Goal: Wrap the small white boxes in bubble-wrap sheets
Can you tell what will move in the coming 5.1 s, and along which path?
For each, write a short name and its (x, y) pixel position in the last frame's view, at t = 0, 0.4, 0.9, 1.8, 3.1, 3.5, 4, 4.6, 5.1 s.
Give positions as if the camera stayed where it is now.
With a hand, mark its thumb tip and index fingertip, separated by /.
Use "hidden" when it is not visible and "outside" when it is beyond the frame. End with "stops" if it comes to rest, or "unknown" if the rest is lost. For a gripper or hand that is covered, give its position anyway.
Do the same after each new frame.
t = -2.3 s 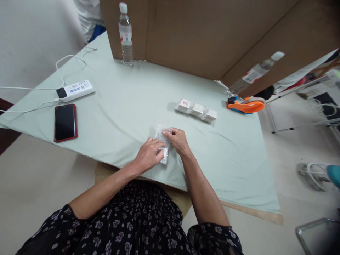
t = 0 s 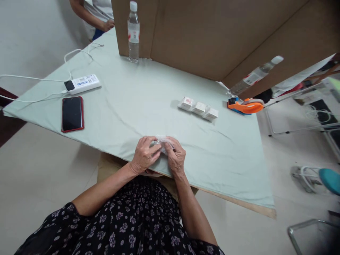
left hand: (158, 149)/(161, 147) (158, 149)/(161, 146) (163, 138)/(163, 136) (161, 161)/(163, 145) (162, 152)/(163, 136) (164, 151)/(165, 139) (164, 148)/(164, 137) (163, 143)/(163, 138) (166, 142)/(165, 137)
right hand: (165, 143)/(162, 139) (166, 150)/(162, 143) (163, 146)/(164, 135) (163, 152)/(161, 145) (167, 140)/(165, 143) (169, 141)/(166, 142) (167, 145)/(164, 147) (168, 147)/(162, 146) (175, 145)/(171, 139)

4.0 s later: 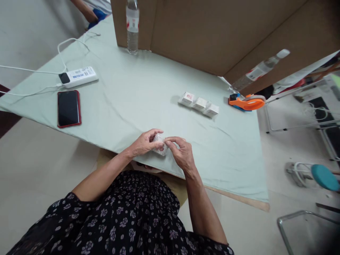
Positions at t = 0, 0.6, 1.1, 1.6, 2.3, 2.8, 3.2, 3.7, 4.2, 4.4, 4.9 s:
small white box in bubble wrap: (160, 145) (161, 146) (164, 144) (172, 143) (172, 141) (172, 140) (173, 140) (170, 137) (171, 136) (171, 138) (171, 139)
left hand: (163, 144)/(163, 133) (163, 140)/(163, 134) (165, 138)/(165, 133) (174, 134)/(171, 132) (170, 138)/(169, 127) (168, 140)/(167, 127) (168, 137)/(166, 125) (135, 136)/(136, 131) (132, 135)/(134, 130) (133, 137)/(134, 133) (157, 143)/(161, 130)
right hand: (167, 141)/(163, 143) (167, 143)/(162, 142) (175, 142)/(171, 135) (168, 148)/(174, 131) (170, 146)/(172, 133) (167, 148)/(174, 131) stops

